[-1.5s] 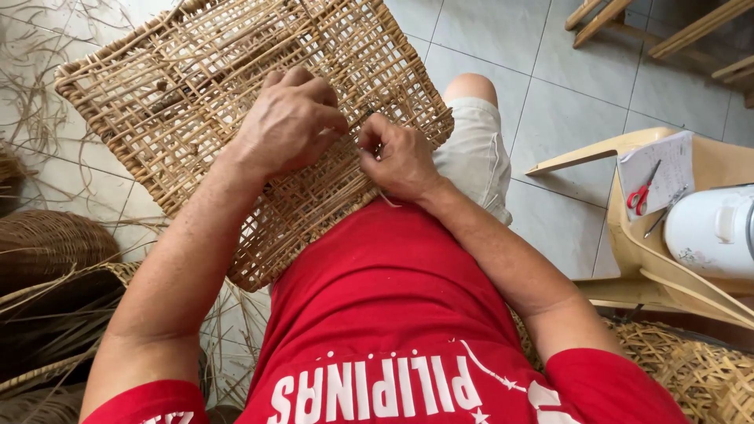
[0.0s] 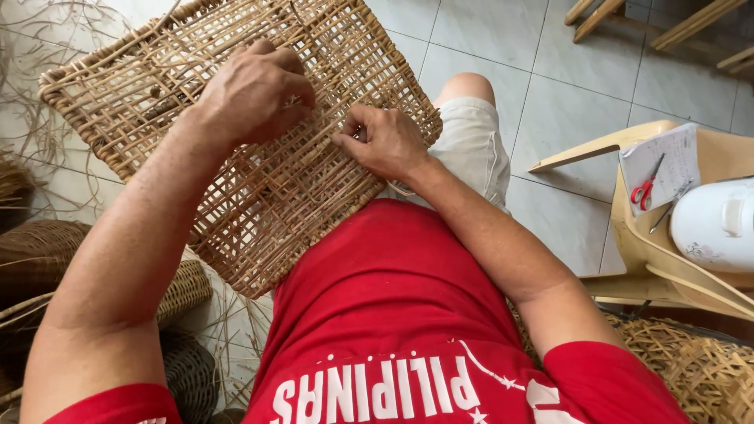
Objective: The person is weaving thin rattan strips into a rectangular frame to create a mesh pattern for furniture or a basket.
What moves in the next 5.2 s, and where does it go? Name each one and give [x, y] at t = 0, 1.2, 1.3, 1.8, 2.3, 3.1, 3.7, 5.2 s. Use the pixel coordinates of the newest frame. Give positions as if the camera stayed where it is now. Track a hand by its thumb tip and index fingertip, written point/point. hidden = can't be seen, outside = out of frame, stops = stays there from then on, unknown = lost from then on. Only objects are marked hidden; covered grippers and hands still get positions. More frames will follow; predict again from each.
rectangular woven rattan frame: [245, 127] [250, 130] [248, 131] [242, 128] [252, 131] [262, 132] [254, 132] [242, 132]
thin rattan strip: [326, 122] [307, 117] [305, 118] [305, 116] [328, 122] [332, 132] [318, 131] [361, 147]
left hand: [312, 115]/[311, 104] [293, 112]/[288, 105] [290, 106]/[271, 110] [270, 98]/[273, 103] [281, 67]/[284, 88] [279, 85]/[272, 86] [281, 86]/[277, 89] [338, 142]/[326, 129]
right hand: [333, 136]/[351, 140] [321, 127]/[327, 131] [317, 125]/[327, 129] [326, 122]/[329, 127] [368, 159]/[375, 157] [361, 164]/[388, 156] [353, 154]/[345, 155] [364, 175]/[359, 144]

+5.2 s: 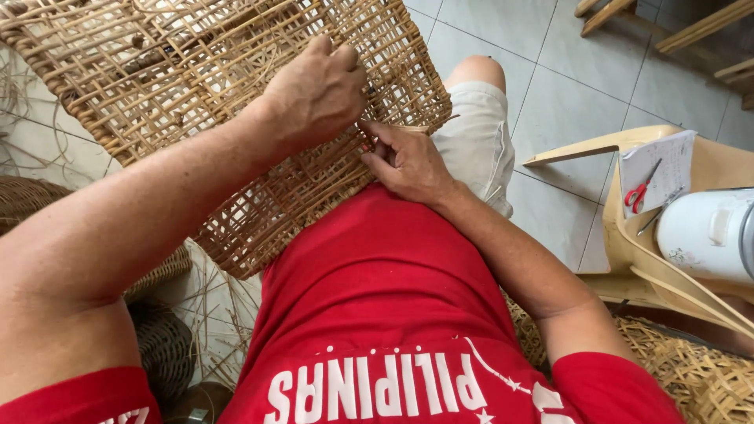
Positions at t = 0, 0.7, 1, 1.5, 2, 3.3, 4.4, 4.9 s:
thin rattan strip: [365, 125] [353, 110] [327, 90] [313, 77] [316, 83] [327, 85] stops
left hand: [340, 118]/[328, 102] [348, 99]/[335, 85] [314, 81]/[319, 72] [301, 60]/[304, 62] [298, 68]/[293, 76] [326, 78]/[331, 68] [315, 76]/[312, 84] [329, 69]/[294, 71]

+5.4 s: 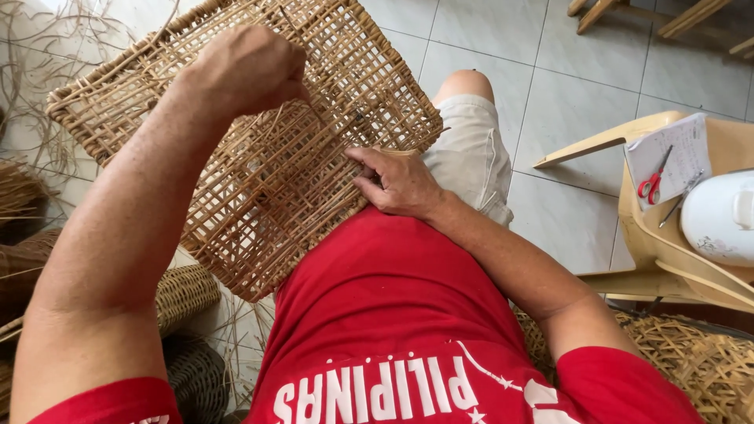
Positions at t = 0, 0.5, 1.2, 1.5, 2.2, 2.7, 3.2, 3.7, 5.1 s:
thin rattan strip: [311, 108] [304, 97] [303, 93] [299, 90] [297, 93] [296, 101] [301, 96] stops
left hand: [306, 95]/[287, 79] [288, 64]/[271, 72] [294, 67]/[282, 74] [298, 67]/[282, 68] [286, 104]/[278, 108] [282, 107]/[285, 111] [292, 97]/[300, 101] [298, 96]/[285, 108] [266, 89]/[272, 91]
right hand: [357, 181]/[347, 152] [358, 182]/[349, 152] [337, 78]/[324, 69] [290, 77]/[299, 88] [304, 91]/[303, 91] [311, 99]/[305, 107] [312, 99]/[309, 106] [312, 100]/[307, 105] [315, 106]/[314, 108]

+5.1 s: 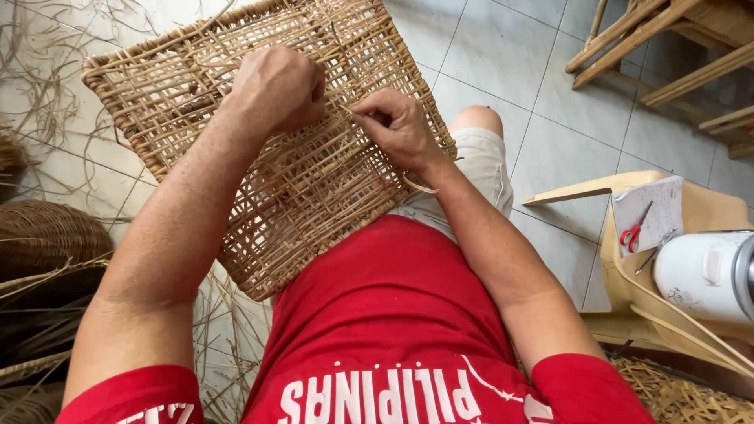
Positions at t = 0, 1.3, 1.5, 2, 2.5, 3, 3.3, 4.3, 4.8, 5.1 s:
thin rattan strip: [339, 106] [329, 87] [328, 89] [328, 93] stops
left hand: [305, 93]/[310, 96] [316, 100]/[318, 96] [317, 99]/[320, 95] [332, 92]/[309, 102] [322, 101]/[316, 101] [316, 84]/[327, 90] [326, 98]/[338, 93] [322, 94]/[334, 93] [322, 92]/[322, 102] [316, 96]/[334, 101]
right hand: [354, 117]/[352, 118] [329, 82]/[333, 80] [327, 87]/[329, 84] [332, 96]/[324, 93] [335, 109]/[329, 94] [334, 111]/[327, 98] [336, 114]/[328, 103] [338, 115]/[337, 121] [336, 120]/[338, 115] [330, 122]/[334, 115]

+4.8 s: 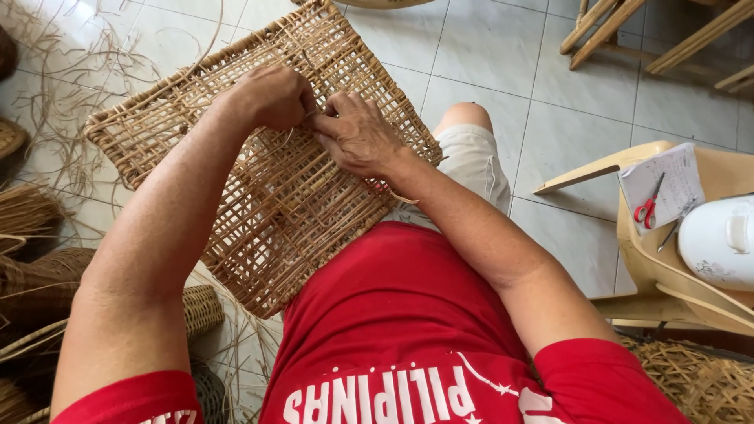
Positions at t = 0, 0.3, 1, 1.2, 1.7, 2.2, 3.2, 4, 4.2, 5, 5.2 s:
rectangular woven rattan frame: [263, 151] [262, 152] [261, 149] [262, 150] [269, 150] [272, 151] [284, 147] [256, 126] [299, 109] [350, 155] [351, 154]
left hand: [303, 114]/[305, 123] [296, 119]/[314, 120] [298, 110]/[298, 115] [297, 106]/[297, 108] [292, 96]/[300, 103] [333, 195]/[342, 180] [357, 247]/[333, 175] [124, 164]/[139, 159] [136, 112]/[154, 94] [398, 210]/[368, 123] [407, 218]/[381, 140]
right hand: [319, 138]/[320, 133] [314, 140]/[318, 133] [316, 139]/[315, 126] [317, 140]/[316, 125] [360, 133]/[350, 113] [418, 133]/[419, 117] [433, 144]/[426, 138] [422, 78]/[419, 60] [467, 117]/[457, 51] [482, 166]/[453, 155] [481, 164]/[447, 158]

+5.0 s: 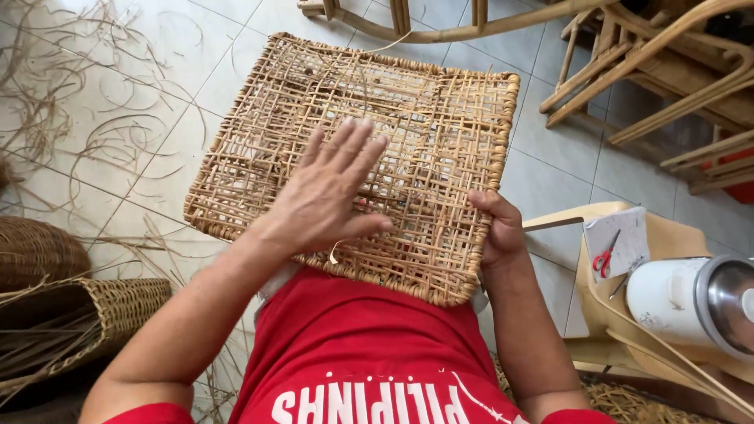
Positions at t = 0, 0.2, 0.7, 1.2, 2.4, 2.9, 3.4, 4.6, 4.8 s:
rectangular woven rattan frame: [357, 165] [358, 164] [357, 164] [350, 163] [351, 163] [356, 159] [444, 23] [322, 168] [324, 158]
left hand: [400, 223]/[382, 138] [406, 232]/[389, 155] [408, 233]/[403, 160] [471, 240]/[472, 156] [147, 196]/[147, 116] [231, 127]/[236, 97] outside [204, 186]/[199, 187] [194, 197]/[201, 198]
right hand: [475, 196]/[449, 182] [476, 193]/[444, 183] [474, 193]/[443, 185] [497, 168]/[440, 161] [482, 192]/[481, 154] [479, 156]/[484, 125] [534, 104]/[553, 54] [442, 174]/[425, 152] [461, 205]/[445, 174]

